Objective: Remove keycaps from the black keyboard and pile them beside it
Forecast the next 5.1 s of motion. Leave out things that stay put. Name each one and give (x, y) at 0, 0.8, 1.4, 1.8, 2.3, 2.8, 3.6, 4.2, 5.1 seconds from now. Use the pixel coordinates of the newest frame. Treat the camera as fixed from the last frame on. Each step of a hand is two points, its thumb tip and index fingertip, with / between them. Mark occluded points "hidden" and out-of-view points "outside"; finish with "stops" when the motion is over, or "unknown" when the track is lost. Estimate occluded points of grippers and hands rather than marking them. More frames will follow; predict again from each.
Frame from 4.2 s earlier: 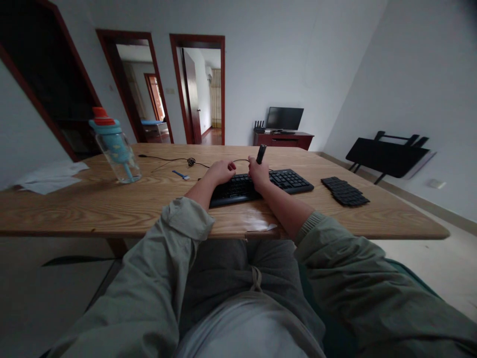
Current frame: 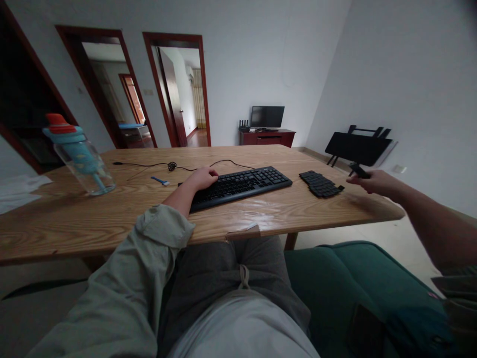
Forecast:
black keyboard: (238, 185) (238, 185) (238, 185) (238, 185) (234, 187) (235, 194) (237, 193) (234, 196) (232, 189)
black keycap puller: (360, 172) (349, 176) (346, 176) (350, 155) (262, 145) (283, 145) (280, 148) (279, 166) (273, 159)
left hand: (217, 178)/(219, 179) (217, 178)/(218, 179) (217, 178)/(218, 179) (223, 177)/(221, 177) (225, 183)/(221, 178) (223, 194)/(221, 183) (219, 187)/(215, 182) (181, 183)/(177, 187) (184, 181)/(182, 185)
right hand: (351, 183)/(359, 174) (342, 188)/(344, 188) (339, 186)/(343, 186) (337, 164)/(341, 167) (251, 144)/(252, 155) (283, 134)/(266, 149) (273, 140)/(268, 152) (272, 170)/(277, 169) (266, 162)/(268, 161)

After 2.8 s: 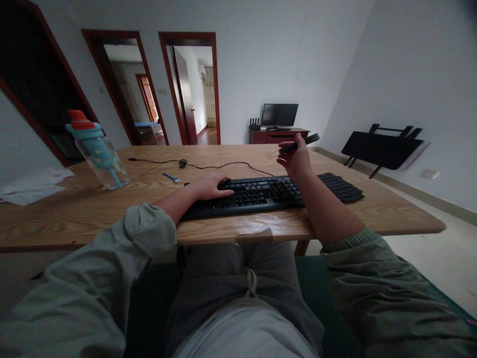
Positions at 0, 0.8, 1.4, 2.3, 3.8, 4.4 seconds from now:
black keycap puller: (300, 144) (296, 147) (293, 166) (287, 159) (257, 161) (258, 162)
left hand: (233, 193)/(231, 182) (229, 186)/(225, 181) (191, 181)/(187, 185) (194, 179)/(192, 183) (236, 183)/(238, 182) (236, 185)/(239, 183)
right hand: (300, 131)/(280, 147) (289, 138)/(283, 151) (286, 170)/(291, 169) (279, 161)/(281, 161) (252, 159)/(254, 161) (255, 159)/(255, 161)

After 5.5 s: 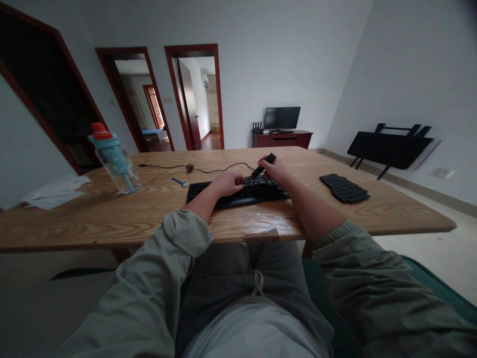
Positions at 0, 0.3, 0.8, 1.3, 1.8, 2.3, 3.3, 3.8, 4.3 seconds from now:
black keycap puller: (265, 165) (264, 165) (264, 166) (265, 166) (262, 166) (258, 164) (247, 161) (250, 159) hidden
left hand: (243, 186)/(245, 184) (244, 186)/(245, 185) (243, 185)/(246, 183) (243, 185)/(246, 185) (243, 186)/(246, 187) (245, 186)/(240, 185) (230, 176)/(230, 178) stops
right hand: (259, 164)/(259, 164) (258, 164)/(259, 164) (259, 164)/(261, 168) (259, 165)/(262, 171) (256, 168)/(260, 171) (248, 159)/(250, 168) (239, 163)/(241, 171) (241, 161)/(243, 169) unknown

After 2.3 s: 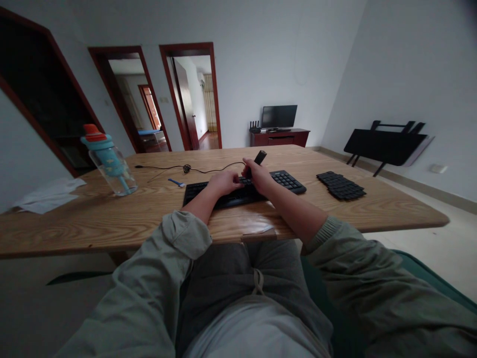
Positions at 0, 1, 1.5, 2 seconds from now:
black keycap puller: (256, 163) (244, 160) (247, 159) hidden
left hand: (243, 186)/(238, 185) (228, 175)/(228, 178) stops
right hand: (246, 159)/(248, 167) (237, 163)/(239, 170) (239, 160)/(241, 168) unknown

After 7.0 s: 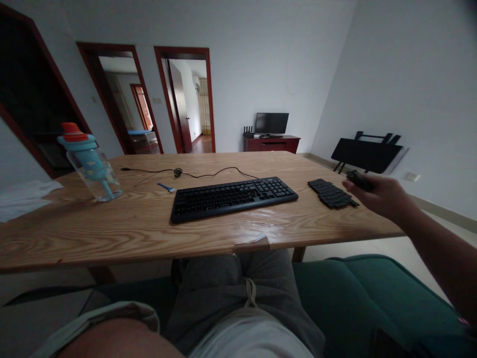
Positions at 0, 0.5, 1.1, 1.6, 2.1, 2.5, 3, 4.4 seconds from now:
black keycap puller: (360, 181) (255, 159) (255, 167) stops
right hand: (345, 188)/(349, 188) (244, 153)/(243, 160) (246, 162)/(245, 169) (247, 163)/(246, 169) (242, 159)/(241, 169) (244, 164)/(245, 172) (243, 165)/(244, 175) (246, 161)/(245, 171)

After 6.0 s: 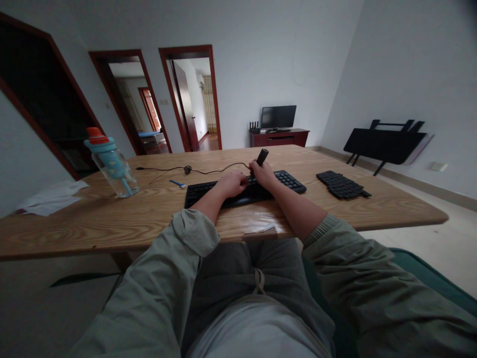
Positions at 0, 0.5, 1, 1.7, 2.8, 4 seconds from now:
black keycap puller: (260, 161) (261, 160) (259, 163) (259, 158) (249, 158) (264, 153)
left hand: (245, 185)/(247, 187) (247, 184)/(246, 185) (246, 185)/(247, 186) (232, 172)/(232, 171) (234, 175)/(236, 175) (234, 175)/(235, 176)
right hand: (251, 164)/(250, 169) (252, 162)/(253, 169) (251, 168)/(254, 173) (247, 161)/(251, 166) (241, 162)/(244, 169) (254, 156)/(258, 161)

